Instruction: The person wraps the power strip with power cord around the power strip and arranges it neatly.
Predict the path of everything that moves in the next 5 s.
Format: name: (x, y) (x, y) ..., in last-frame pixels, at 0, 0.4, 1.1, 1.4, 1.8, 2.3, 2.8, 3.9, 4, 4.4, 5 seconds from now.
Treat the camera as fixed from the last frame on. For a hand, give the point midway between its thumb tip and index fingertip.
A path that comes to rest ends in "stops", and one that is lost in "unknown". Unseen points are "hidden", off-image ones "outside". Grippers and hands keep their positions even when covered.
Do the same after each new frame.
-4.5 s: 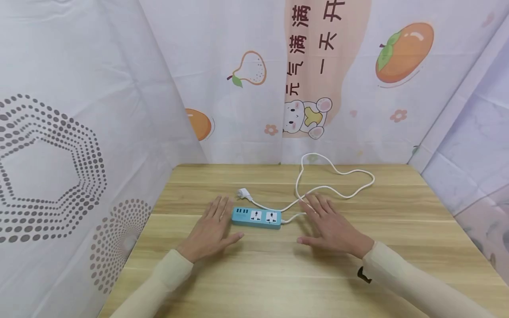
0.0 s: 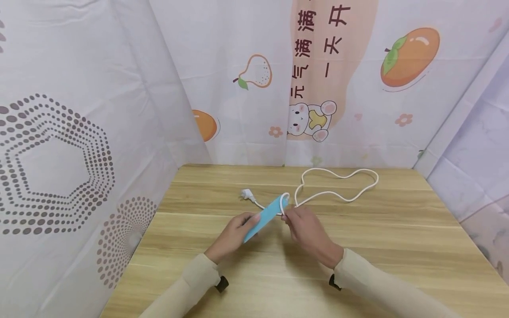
blue power strip with white cord: (265, 218) (264, 217) (260, 238) (264, 247) (264, 245) (259, 235) (256, 226) (255, 222) (255, 222) (255, 224) (257, 238)
left hand: (258, 219) (255, 218) (254, 242) (259, 249) (260, 247) (251, 235) (248, 229) (247, 223) (247, 223) (248, 226) (249, 243)
right hand: (283, 220) (279, 224) (281, 232) (281, 235) (279, 231) (277, 224) (277, 218) (279, 219) (278, 220) (277, 223) (280, 241)

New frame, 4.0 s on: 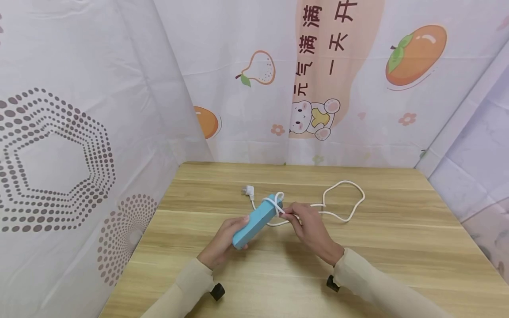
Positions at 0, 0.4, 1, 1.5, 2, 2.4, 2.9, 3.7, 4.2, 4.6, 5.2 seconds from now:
blue power strip with white cord: (257, 221) (257, 222) (259, 237) (267, 251) (270, 256) (271, 254) (271, 251) (265, 231) (262, 225) (258, 219) (254, 213)
left hand: (249, 221) (250, 224) (252, 242) (259, 258) (265, 263) (267, 264) (268, 261) (263, 241) (257, 228) (253, 224) (247, 217)
right hand: (281, 218) (280, 222) (283, 240) (288, 246) (288, 245) (284, 241) (282, 237) (277, 228) (279, 221) (278, 215) (282, 220)

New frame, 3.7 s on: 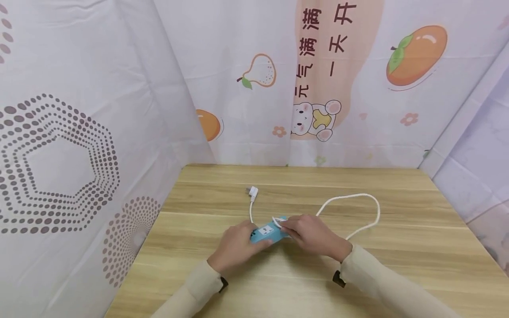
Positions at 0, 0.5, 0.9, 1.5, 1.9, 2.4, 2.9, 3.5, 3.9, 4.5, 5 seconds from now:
blue power strip with white cord: (266, 232) (263, 226) (260, 221) (256, 215) (257, 220) (258, 233) (265, 254) (268, 252) (265, 235) (257, 217) (256, 220)
left hand: (264, 243) (259, 230) (255, 226) (248, 218) (248, 223) (249, 240) (257, 261) (265, 258) (261, 239) (250, 220) (249, 222)
right hand: (279, 230) (280, 222) (279, 217) (284, 222) (281, 224) (285, 236) (284, 245) (280, 236) (278, 223) (283, 218) (286, 221)

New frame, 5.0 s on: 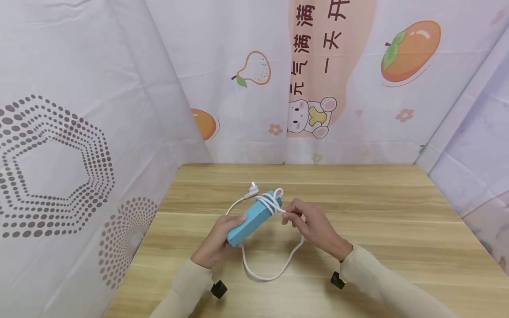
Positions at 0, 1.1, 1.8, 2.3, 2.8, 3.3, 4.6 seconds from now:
blue power strip with white cord: (253, 219) (255, 235) (270, 261) (271, 254) (265, 235) (260, 219) (262, 217)
left hand: (246, 221) (244, 241) (261, 266) (263, 260) (256, 247) (252, 229) (255, 225)
right hand: (282, 219) (279, 241) (284, 253) (282, 241) (281, 226) (281, 221) (277, 225)

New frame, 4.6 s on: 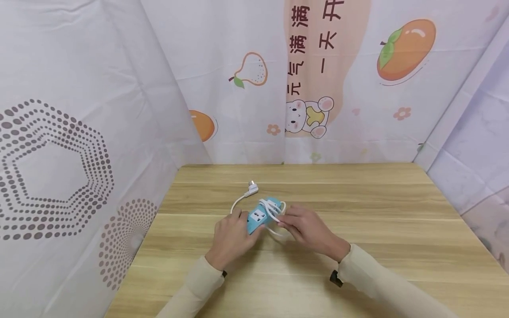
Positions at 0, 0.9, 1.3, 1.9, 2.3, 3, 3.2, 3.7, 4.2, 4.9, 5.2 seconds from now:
blue power strip with white cord: (260, 216) (263, 215) (262, 214) (263, 216) (263, 217) (266, 238) (269, 251) (275, 259) (272, 250) (264, 237) (263, 231)
left hand: (254, 225) (256, 218) (255, 219) (257, 219) (255, 220) (258, 244) (259, 257) (267, 264) (264, 256) (259, 241) (257, 235)

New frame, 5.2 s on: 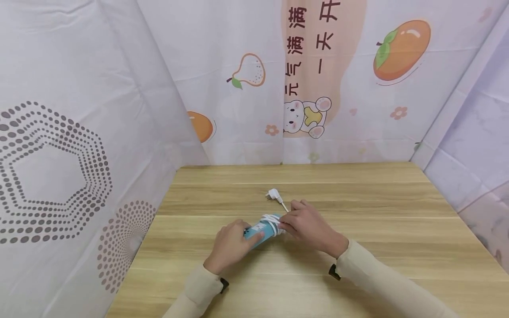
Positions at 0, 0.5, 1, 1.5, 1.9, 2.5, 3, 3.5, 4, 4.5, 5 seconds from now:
blue power strip with white cord: (262, 231) (261, 225) (260, 221) (260, 218) (260, 216) (262, 210) (262, 216) (275, 253) (273, 259) (272, 252) (270, 245)
left hand: (256, 235) (253, 228) (253, 224) (254, 220) (253, 218) (255, 214) (256, 219) (268, 253) (268, 262) (267, 258) (265, 252)

